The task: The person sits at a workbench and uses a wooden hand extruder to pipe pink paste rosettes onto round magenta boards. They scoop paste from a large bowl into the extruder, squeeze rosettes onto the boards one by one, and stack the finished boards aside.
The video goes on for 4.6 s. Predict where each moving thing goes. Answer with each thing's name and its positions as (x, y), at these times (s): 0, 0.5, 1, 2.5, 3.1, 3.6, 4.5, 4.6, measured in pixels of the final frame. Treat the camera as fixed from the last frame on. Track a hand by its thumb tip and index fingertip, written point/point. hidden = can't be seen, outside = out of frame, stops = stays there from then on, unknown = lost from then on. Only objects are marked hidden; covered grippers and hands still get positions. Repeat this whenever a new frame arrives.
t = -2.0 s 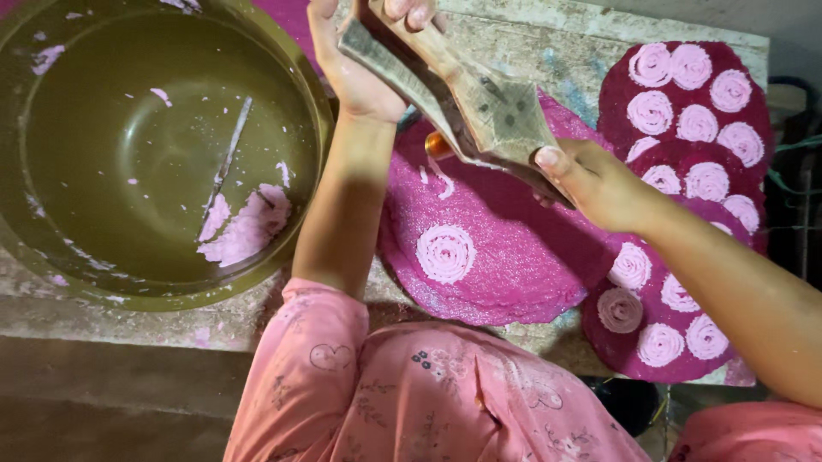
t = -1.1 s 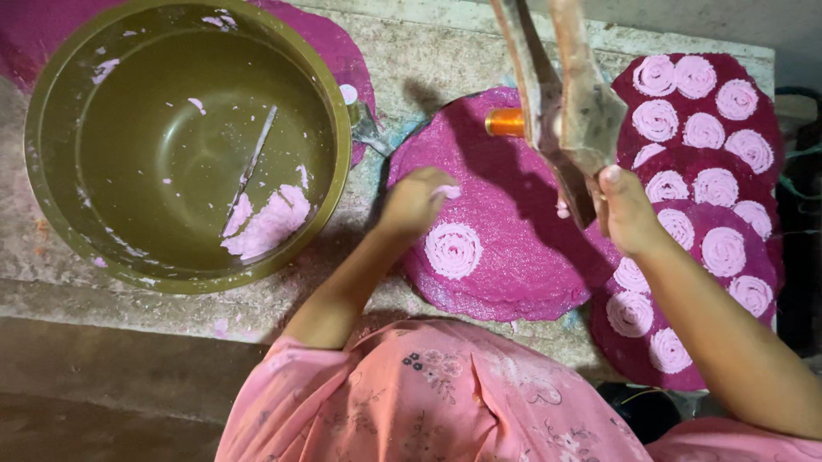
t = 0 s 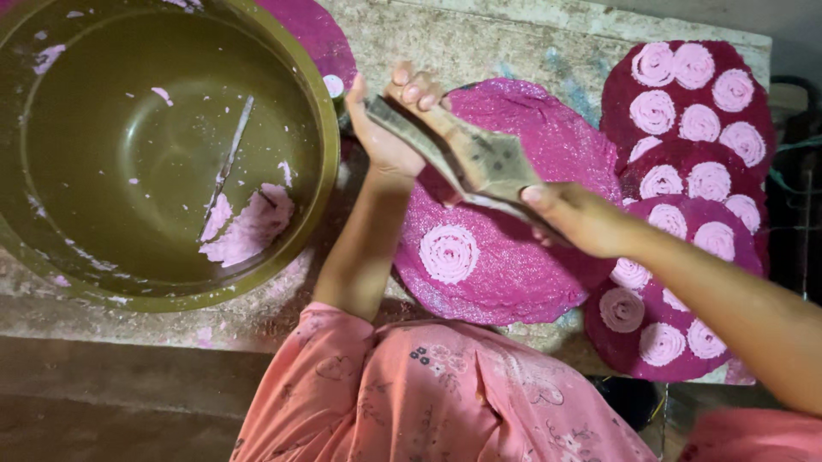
wooden hand extruder: (480, 162) (505, 162) (502, 148) (512, 109) (554, 136) (565, 145) (650, 224) (660, 233)
left hand: (358, 72)/(397, 83) (361, 66)/(409, 75) (361, 37)/(412, 48) outside (446, 11)/(489, 34) (501, 179)/(505, 149) (479, 133)/(486, 117) (479, 122)/(484, 110)
right hand: (531, 189)/(536, 226) (571, 185)/(572, 226) (564, 172)/(564, 219) (559, 140)/(557, 176) (606, 174)/(598, 206) (610, 184)/(584, 218) (653, 305)/(600, 265) (661, 317)/(610, 271)

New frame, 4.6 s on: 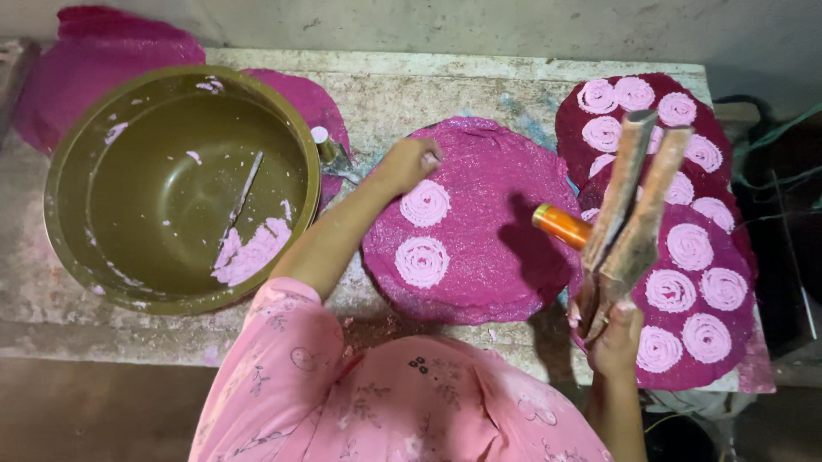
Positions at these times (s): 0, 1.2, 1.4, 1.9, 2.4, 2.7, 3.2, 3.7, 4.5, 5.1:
wooden hand extruder: (619, 237) (362, 234) (268, 225) (237, 320) (281, 248) (286, 223) (195, 213) (161, 231) (160, 252) (166, 228)
thin metal knife: (243, 199) (243, 199) (243, 199) (243, 199) (243, 199) (243, 199) (243, 199) (243, 199) (294, 283) (275, 305)
left hand: (446, 161)/(449, 151) (156, 272)/(164, 225) (256, 250)/(273, 220) (263, 304)/(290, 306) (242, 258)/(274, 257) (276, 268)/(290, 242) (216, 238)/(207, 229) (193, 240)/(156, 209) (199, 240)/(163, 209) (197, 231)/(171, 204)
right hand: (632, 314)/(586, 281) (387, 284)/(344, 301) (302, 274)/(328, 275) (258, 354)/(297, 338) (347, 245)/(327, 224) (269, 268)/(249, 198) (283, 266)/(245, 220) (303, 238)/(302, 227) (341, 311)/(351, 301) (331, 318)/(339, 311)

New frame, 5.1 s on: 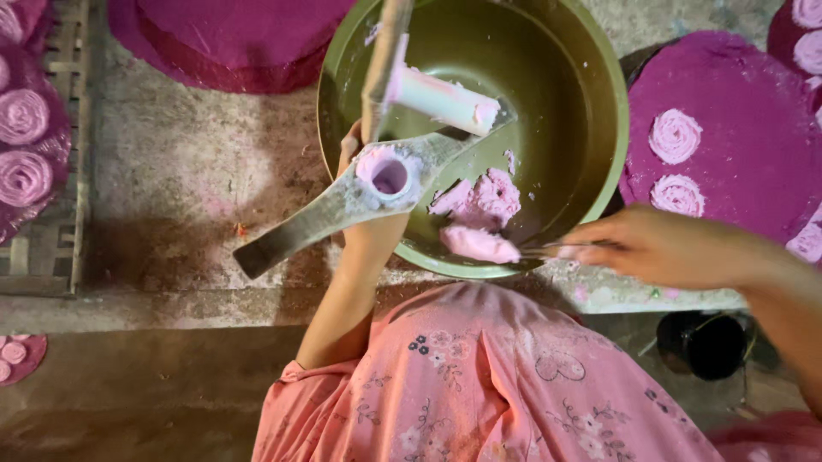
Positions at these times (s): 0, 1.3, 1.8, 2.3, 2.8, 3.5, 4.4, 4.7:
wooden hand extruder: (385, 164) (414, 108) (437, 93) (467, 140) (453, 137) (492, 157) (763, 173) outside
thin metal knife: (546, 250) (512, 144) (499, 153) (521, 173) (496, 167) hidden (460, 123) (460, 123)
round magenta board: (722, 144) (722, 144) (722, 144) (722, 144) (722, 144) (722, 144) (722, 144) (698, 148)
left hand: (423, 167)/(393, 134) (428, 124)/(412, 95) (447, 115)/(429, 85) (464, 186)/(464, 94) (464, 179)/(463, 103) (454, 203)/(464, 171) (670, 213)/(675, 189) (655, 182)/(659, 139)
right hand: (577, 259)/(560, 250) (532, 184)/(524, 150) (505, 183)/(504, 148) (541, 194)/(531, 189) (518, 190)/(510, 170) (639, 169)/(624, 53) outside outside/(801, 206)

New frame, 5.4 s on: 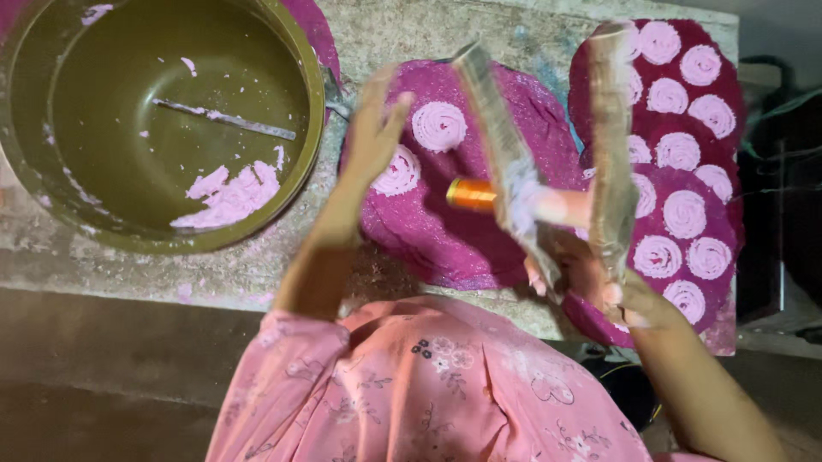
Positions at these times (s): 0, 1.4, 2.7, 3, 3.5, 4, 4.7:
wooden hand extruder: (559, 199) (486, 200) (516, 204) (483, 176) (533, 187) (514, 166) (567, 181)
left hand: (398, 89)/(396, 57) (373, 106)/(399, 98) (401, 100)/(438, 93) (371, 65)/(405, 61) (422, 78)/(461, 74) (436, 140)/(460, 136) (416, 221)/(420, 211)
right hand: (610, 290)/(533, 235) (572, 248)/(545, 280) (589, 250)/(566, 289) (550, 230)/(529, 256) (603, 233)/(574, 267) (572, 215)/(538, 227) (604, 255)/(543, 226)

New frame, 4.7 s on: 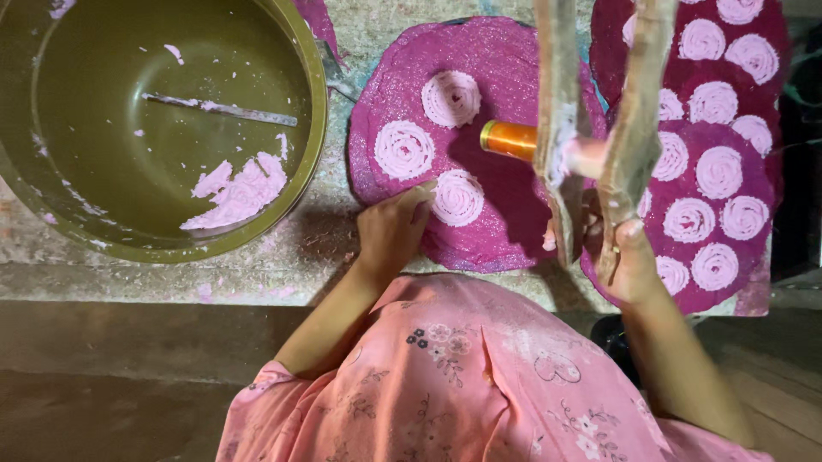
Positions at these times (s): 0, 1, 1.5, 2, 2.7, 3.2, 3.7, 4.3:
wooden hand extruder: (593, 148) (567, 170) (533, 114) (564, 107) (559, 77) (580, 100) (552, 70) (622, 98)
left hand: (429, 199)/(432, 188) (443, 14)/(512, 25) (410, 6)/(446, 18) outside/(457, 1) outside outside (476, 72)/(484, 58) (455, 144)/(463, 129)
right hand: (638, 228)/(566, 197) (631, 195)/(573, 210) (597, 140)/(585, 201) (631, 133)/(615, 197) (622, 106)/(610, 169) (643, 125)/(634, 187) (606, 105)/(595, 151) (668, 168)/(597, 167)

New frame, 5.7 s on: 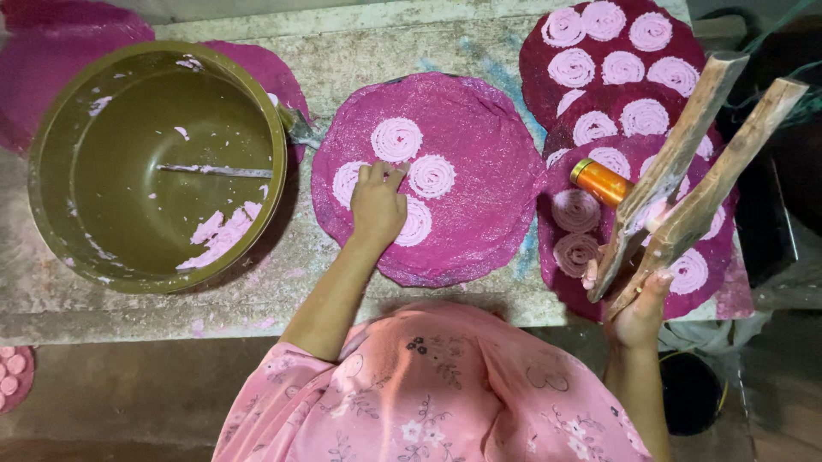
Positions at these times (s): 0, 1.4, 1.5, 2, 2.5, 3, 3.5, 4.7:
wooden hand extruder: (668, 212) (502, 199) (466, 219) (431, 211) (435, 214) (439, 220) (414, 217) (515, 201)
left hand: (397, 196)/(406, 168) (368, 165)/(376, 121) (323, 125)/(394, 111) (332, 131)/(360, 146) (317, 132)/(347, 144) (326, 136)/(356, 151) (308, 135)/(335, 151) (407, 223)/(415, 207)
right hand: (676, 281)/(617, 243) (551, 244)/(508, 252) (521, 239)/(487, 271) (476, 225)/(495, 275) (487, 228)/(508, 279) (492, 234)/(511, 282) (466, 233)/(493, 280) (545, 242)/(519, 257)

